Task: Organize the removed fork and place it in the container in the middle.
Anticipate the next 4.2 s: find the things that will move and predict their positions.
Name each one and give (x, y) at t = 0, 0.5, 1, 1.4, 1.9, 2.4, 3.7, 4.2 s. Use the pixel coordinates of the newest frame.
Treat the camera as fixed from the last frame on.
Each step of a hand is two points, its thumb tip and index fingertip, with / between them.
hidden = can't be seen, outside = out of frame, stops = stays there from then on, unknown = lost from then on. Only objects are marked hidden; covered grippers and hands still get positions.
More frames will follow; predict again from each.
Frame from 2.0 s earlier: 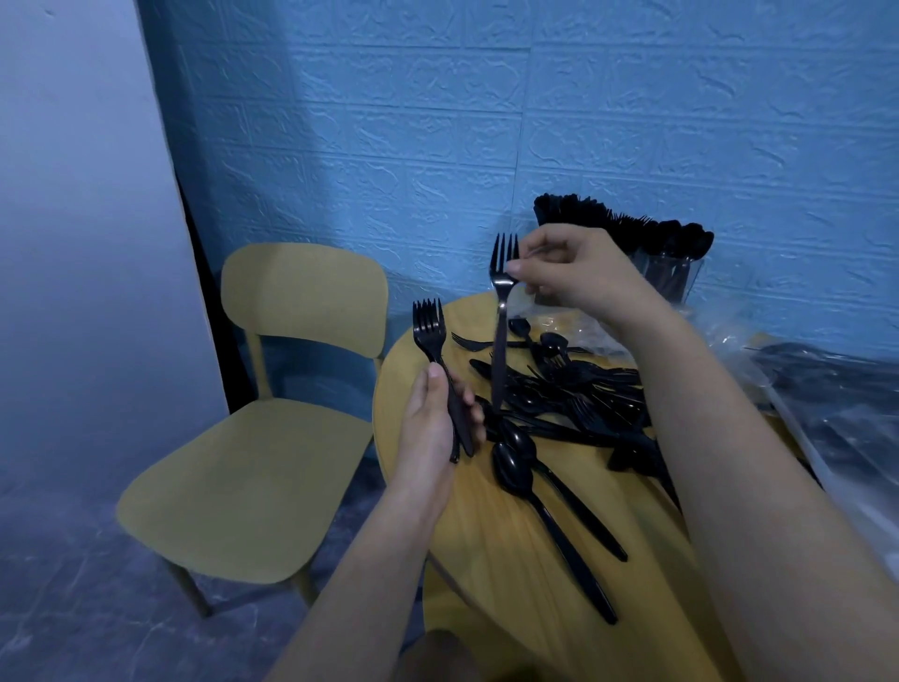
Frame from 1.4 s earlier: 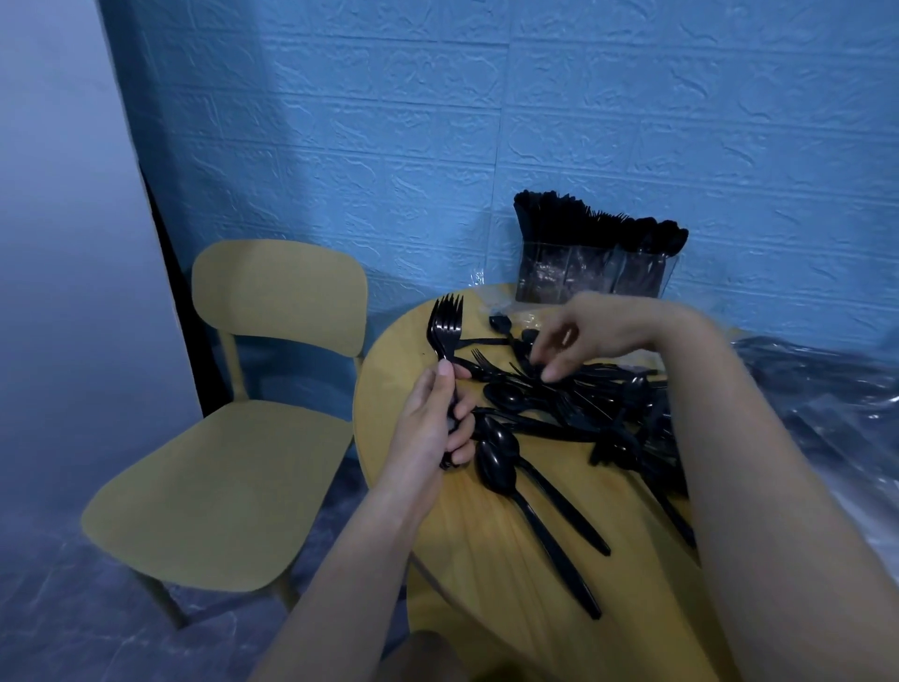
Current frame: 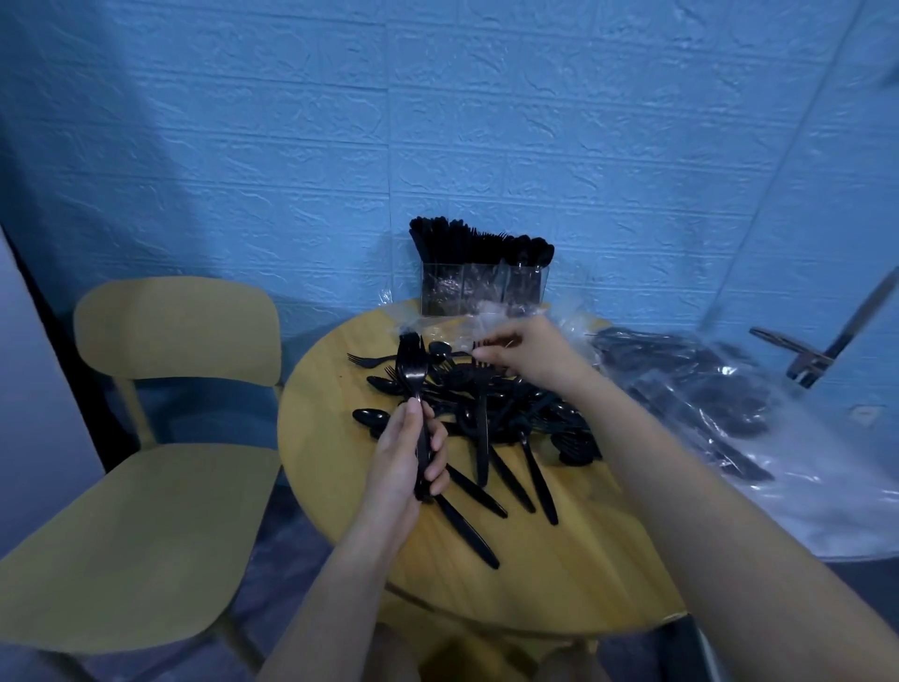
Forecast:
bunch of black plastic forks: (416, 405) (465, 409) (462, 414) (464, 414) (458, 411) (461, 417) stops
black plastic fork: hidden hidden hidden (595, 438) (542, 446) (471, 433) hidden hidden
left hand: (416, 394)/(436, 418) (464, 389)/(491, 410) (457, 406)/(486, 426) (463, 404)/(487, 428) (459, 404)/(479, 431) (469, 407)/(492, 422) (480, 414)/(477, 434) (478, 414)/(484, 430)
right hand: (474, 353)/(471, 348) (467, 341)/(481, 332) (567, 455)/(559, 430) (546, 414)/(542, 407) (491, 401)/(488, 401) (469, 375)/(475, 373) (551, 437)/(555, 426) (552, 398)/(549, 391)

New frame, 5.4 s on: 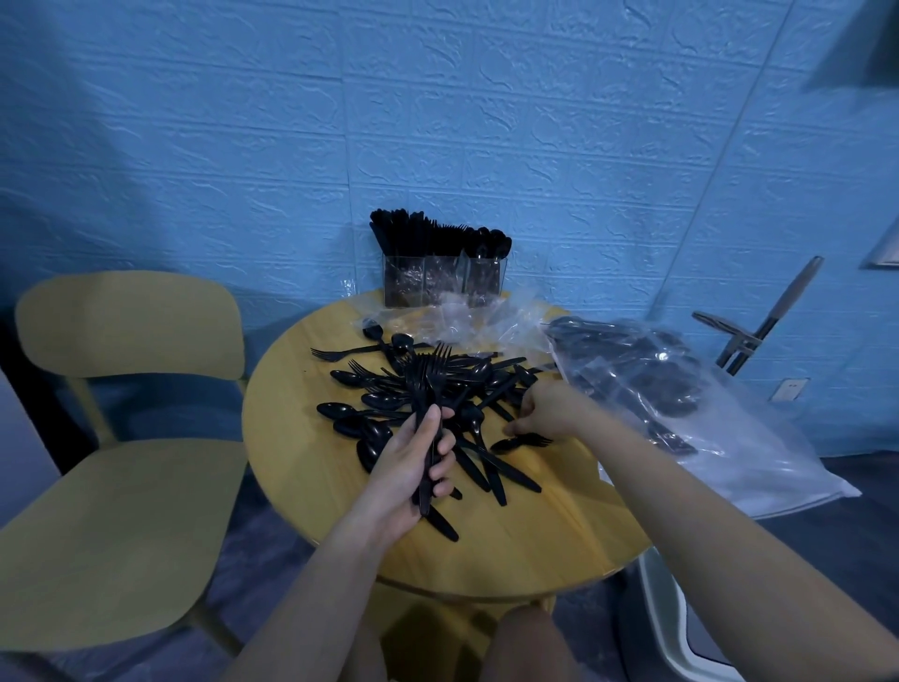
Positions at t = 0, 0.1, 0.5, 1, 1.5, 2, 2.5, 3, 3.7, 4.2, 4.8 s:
bunch of black plastic forks: (428, 416) (427, 415) (427, 411) (424, 408) (422, 401) (423, 375) (466, 325) (494, 257) (473, 223) (446, 245) hidden
black plastic fork: hidden hidden hidden hidden (491, 378) (444, 361) hidden hidden hidden hidden hidden
left hand: (440, 405)/(458, 413) (438, 406)/(457, 414) (438, 400)/(456, 409) (438, 401)/(455, 408) (436, 393)/(444, 412) (441, 358)/(460, 362) (492, 333)/(493, 343) (438, 262)/(445, 258) (422, 272)/(437, 260) (431, 262)/(437, 257) (361, 298)/(372, 298)
right hand: (502, 428)/(529, 430) (500, 427)/(523, 429) (506, 411)/(515, 399) (503, 400)/(489, 405) (499, 366)/(496, 360) (427, 348)/(446, 345) (446, 290)/(459, 310) (496, 231)/(503, 246) (485, 192)/(487, 204) (436, 239)/(453, 222) (413, 279)/(408, 275)

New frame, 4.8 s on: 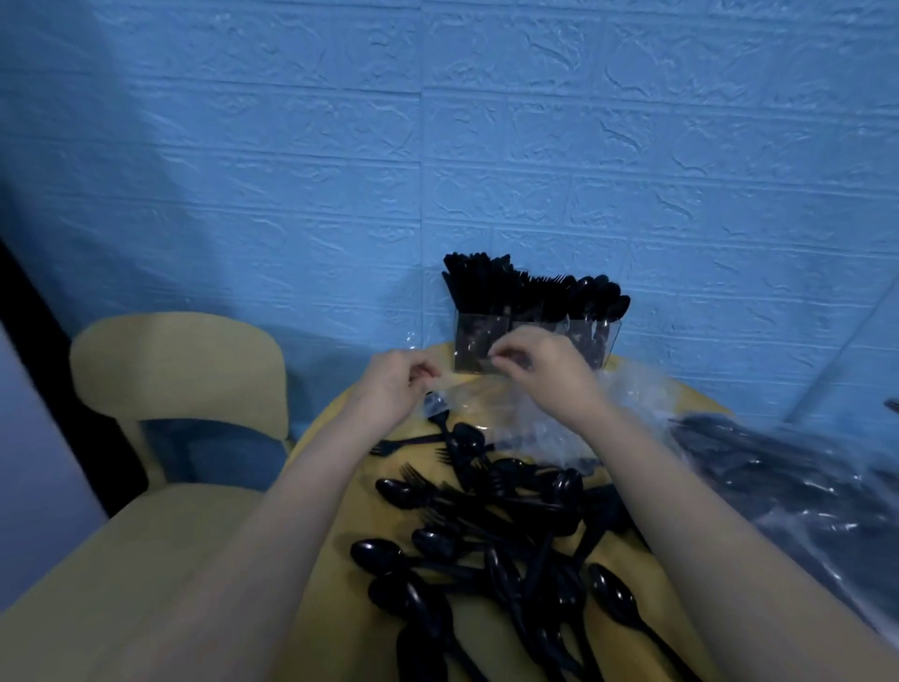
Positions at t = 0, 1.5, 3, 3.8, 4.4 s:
bunch of black plastic forks: (419, 440) (339, 418) (382, 430) (406, 443) (370, 433)
black plastic fork: hidden hidden (458, 504) (416, 460) hidden
left hand: (424, 375)/(438, 375) (346, 423)/(355, 413) (387, 424)/(405, 421) (412, 438)/(436, 432) (382, 421)/(397, 418)
right hand: (494, 359)/(487, 350) (386, 442)/(379, 418) (446, 499)/(431, 474) (437, 385)/(434, 383) (410, 484)/(407, 464)

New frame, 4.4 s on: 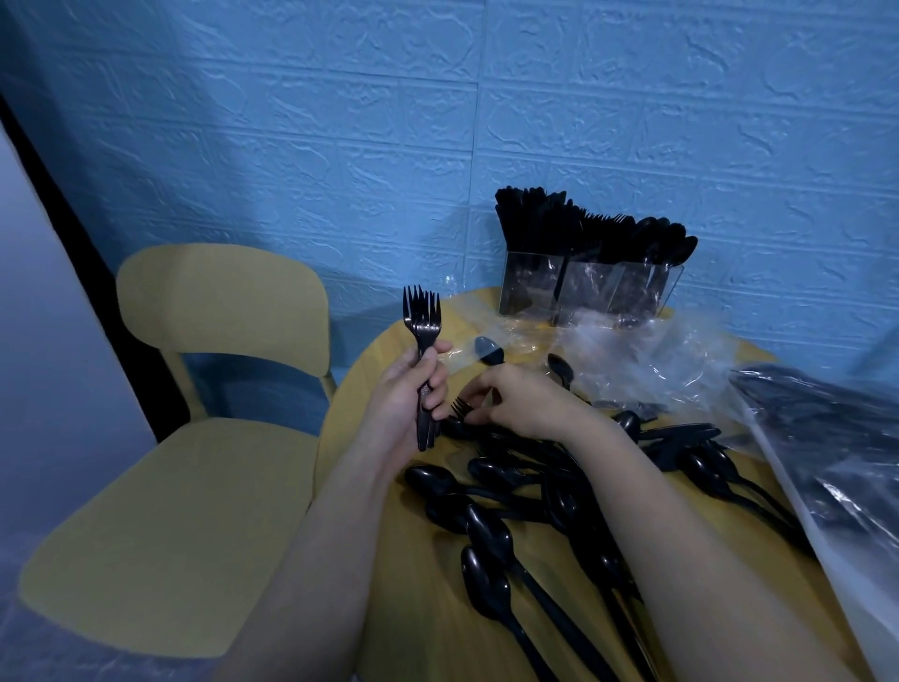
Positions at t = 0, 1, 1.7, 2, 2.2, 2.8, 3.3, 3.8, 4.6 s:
bunch of black plastic forks: (424, 363) (444, 364) (436, 366) (450, 365) (509, 366) (493, 361) (502, 360) (472, 355) (482, 357)
black plastic fork: hidden hidden (539, 405) (517, 372) (521, 366) hidden hidden hidden hidden
black plastic fork: hidden hidden hidden hidden hidden (574, 435) (569, 373) hidden hidden
black plastic fork: hidden hidden hidden hidden hidden hidden hidden (553, 433) (574, 390)
left hand: (438, 350)/(454, 347) (450, 344)/(478, 359) (445, 347)/(463, 358) (461, 347)/(480, 361) (519, 339)/(543, 356) (507, 335)/(521, 351) (519, 339)/(534, 351) (474, 319)/(501, 335) (496, 328)/(508, 350)
right hand: (462, 416)/(457, 398) (468, 345)/(478, 331) (503, 365)/(497, 360) (527, 294)/(529, 286) (522, 289)/(519, 276) (568, 446)/(550, 421) (553, 320)/(564, 307) (513, 410)/(507, 384) (549, 319)/(556, 319)

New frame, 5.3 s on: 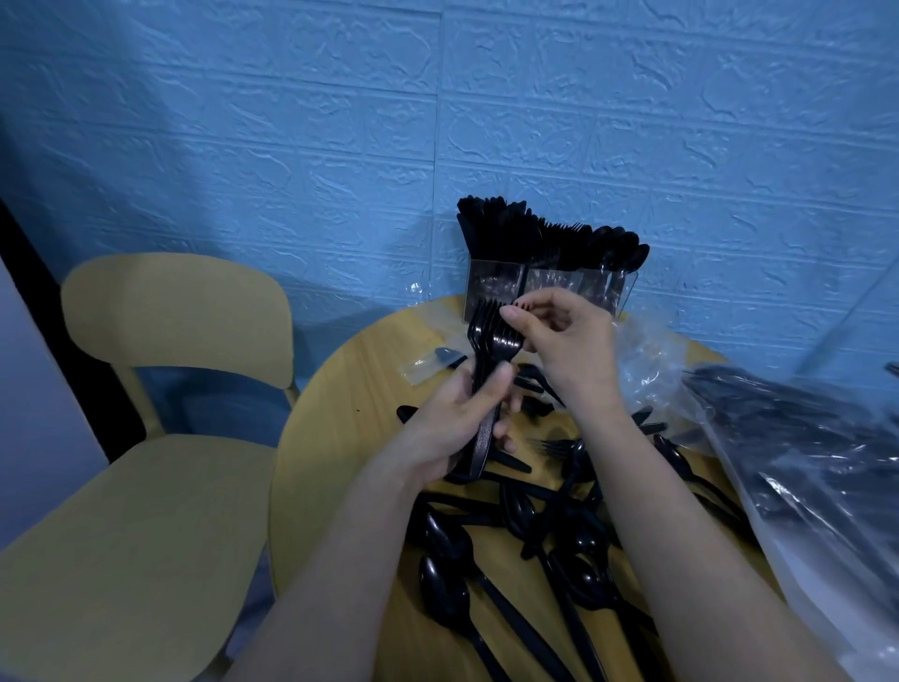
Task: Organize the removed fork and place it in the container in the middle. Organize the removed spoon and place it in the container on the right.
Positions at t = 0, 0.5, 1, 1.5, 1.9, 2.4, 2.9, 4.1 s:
bunch of black plastic forks: (486, 382) (542, 334) (623, 232) (596, 218) (586, 233) (560, 258) hidden hidden
left hand: (515, 363)/(524, 371) (578, 350)/(573, 365) (530, 273)/(540, 256) (522, 273)/(542, 257) (524, 269)/(536, 268) (528, 275)/(539, 262) (581, 381)/(606, 403) (562, 444)/(537, 433)
right hand: (500, 305)/(513, 306) (528, 299)/(554, 316) (633, 207)/(642, 213) (598, 193)/(608, 195) (568, 207)/(585, 198) (541, 250)/(550, 216) (659, 320)/(656, 330) (598, 455)/(588, 443)

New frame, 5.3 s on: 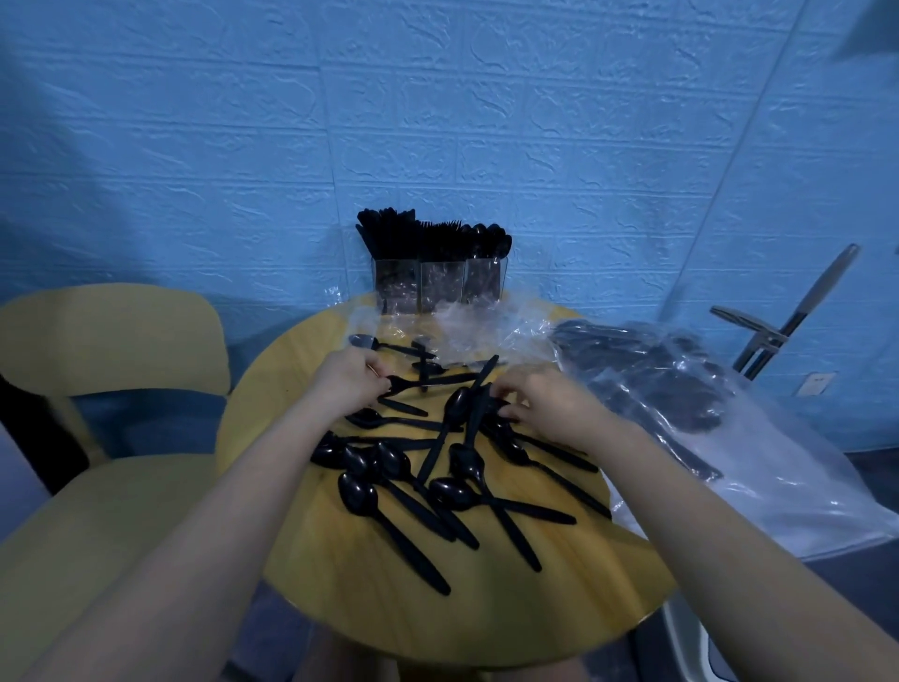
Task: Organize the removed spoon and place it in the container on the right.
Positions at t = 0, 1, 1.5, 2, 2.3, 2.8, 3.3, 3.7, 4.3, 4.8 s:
pair of black plastic forks: (426, 381) (407, 363) (460, 340) (455, 346) (460, 345) (460, 292) (475, 225) (459, 240) hidden hidden
left hand: (388, 380)/(389, 378) (363, 359)/(366, 359) (411, 328)/(418, 320) (416, 309)/(425, 309) (431, 295)/(436, 305) (453, 257)/(448, 244) (429, 267)/(434, 262) (424, 283)/(434, 264) (400, 314)/(413, 297) (339, 394)/(357, 377)
right hand: (498, 410)/(488, 393) (510, 397)/(512, 394) (473, 334)/(470, 335) (460, 342)/(454, 347) (462, 339)/(456, 342) (440, 267)/(443, 259) (473, 205)/(471, 206) (451, 223)/(455, 228) (448, 277)/(454, 259) (435, 417)/(433, 411)

